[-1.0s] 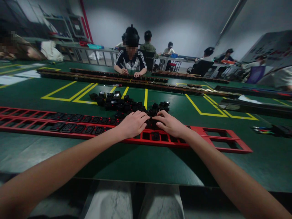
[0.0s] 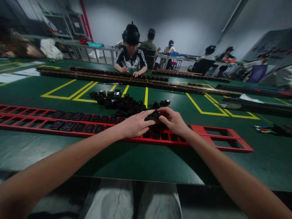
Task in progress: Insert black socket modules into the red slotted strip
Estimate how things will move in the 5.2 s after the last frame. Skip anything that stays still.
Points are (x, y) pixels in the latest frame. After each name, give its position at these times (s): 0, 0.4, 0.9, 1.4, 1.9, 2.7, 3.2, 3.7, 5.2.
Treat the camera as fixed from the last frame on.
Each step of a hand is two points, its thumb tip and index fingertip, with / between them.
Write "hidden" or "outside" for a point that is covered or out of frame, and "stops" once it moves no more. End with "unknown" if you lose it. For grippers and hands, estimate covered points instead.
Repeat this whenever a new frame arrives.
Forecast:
black socket module: (154, 116) (156, 118) (154, 124) (149, 131) (148, 133) stops
left hand: (148, 128)/(155, 124) (148, 128)/(154, 124) (136, 111)/(137, 112) (132, 116)/(129, 119) stops
right hand: (159, 117)/(157, 111) (158, 122)/(151, 112) (152, 129)/(151, 121) (146, 139)/(144, 128) (145, 140)/(144, 130) (164, 115)/(162, 111) (166, 115)/(164, 108) (165, 116)/(167, 112) (164, 115)/(161, 113)

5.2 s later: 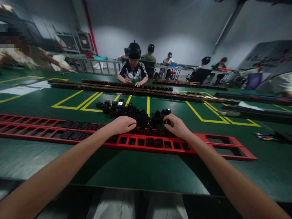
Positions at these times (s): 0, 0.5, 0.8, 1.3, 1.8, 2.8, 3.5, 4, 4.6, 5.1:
black socket module: (168, 122) (166, 123) (165, 123) (158, 131) (150, 139) (145, 139) (144, 140) (143, 141) (142, 141) (141, 142)
right hand: (166, 124)/(163, 121) (164, 127)/(162, 120) (163, 126)/(162, 120) (153, 134)/(151, 126) (147, 143)/(147, 137) (146, 143)/(143, 141) (142, 145)/(140, 141) (144, 146)/(140, 142) (144, 152)/(139, 147) (163, 124)/(161, 121)

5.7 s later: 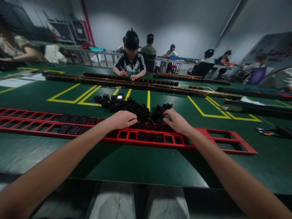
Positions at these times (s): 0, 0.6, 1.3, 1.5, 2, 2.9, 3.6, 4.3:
black socket module: (167, 114) (166, 115) (169, 113) (169, 112) (169, 113) (136, 133) (132, 134) (134, 135)
right hand: (163, 118)/(161, 115) (164, 118)/(161, 114) (167, 117)/(164, 110) (167, 117)/(166, 110) (167, 116)/(165, 111) (135, 139)/(132, 136) (133, 138)/(133, 138) (132, 139)/(133, 136)

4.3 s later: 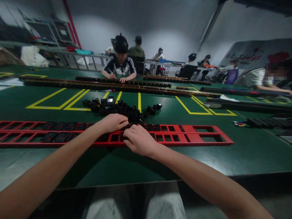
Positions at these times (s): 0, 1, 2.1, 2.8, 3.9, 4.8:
black socket module: hidden hidden (141, 121) (140, 121) (133, 123) (116, 135)
right hand: (124, 141)/(125, 138) (126, 139)/(125, 139) (139, 121)/(141, 119) (140, 122)/(139, 122) (135, 126)/(140, 126) (119, 140)/(116, 140)

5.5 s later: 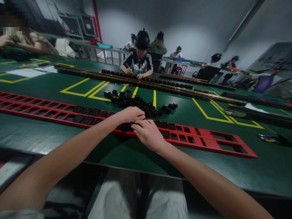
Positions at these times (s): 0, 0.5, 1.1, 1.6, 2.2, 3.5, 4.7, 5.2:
left hand: (144, 117)/(140, 119) (144, 116)/(140, 120) (144, 116)/(139, 120) (144, 117)/(140, 120) (144, 117)/(141, 119) (173, 138)/(177, 128) stops
right hand: (134, 131)/(131, 127) (134, 133)/(131, 130) (133, 138)/(130, 133) (175, 114)/(173, 113) (174, 120)/(171, 119) (173, 118)/(169, 112) (172, 119)/(170, 111) (174, 118)/(172, 109)

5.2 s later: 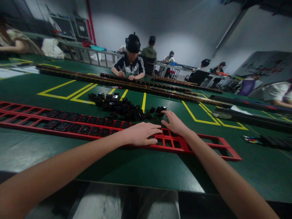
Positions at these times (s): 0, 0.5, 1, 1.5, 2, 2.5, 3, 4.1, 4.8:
black socket module: (163, 116) (165, 120) (166, 121) (167, 121) (167, 121) (168, 129) (168, 129) (167, 130) (166, 132)
right hand: (162, 121)/(160, 112) (163, 122)/(164, 119) (163, 124)/(162, 119) (166, 125)/(166, 119) (164, 125)/(166, 119) (169, 130)/(166, 126) (169, 136)/(165, 129) (168, 135)/(166, 128) (164, 128)/(164, 130)

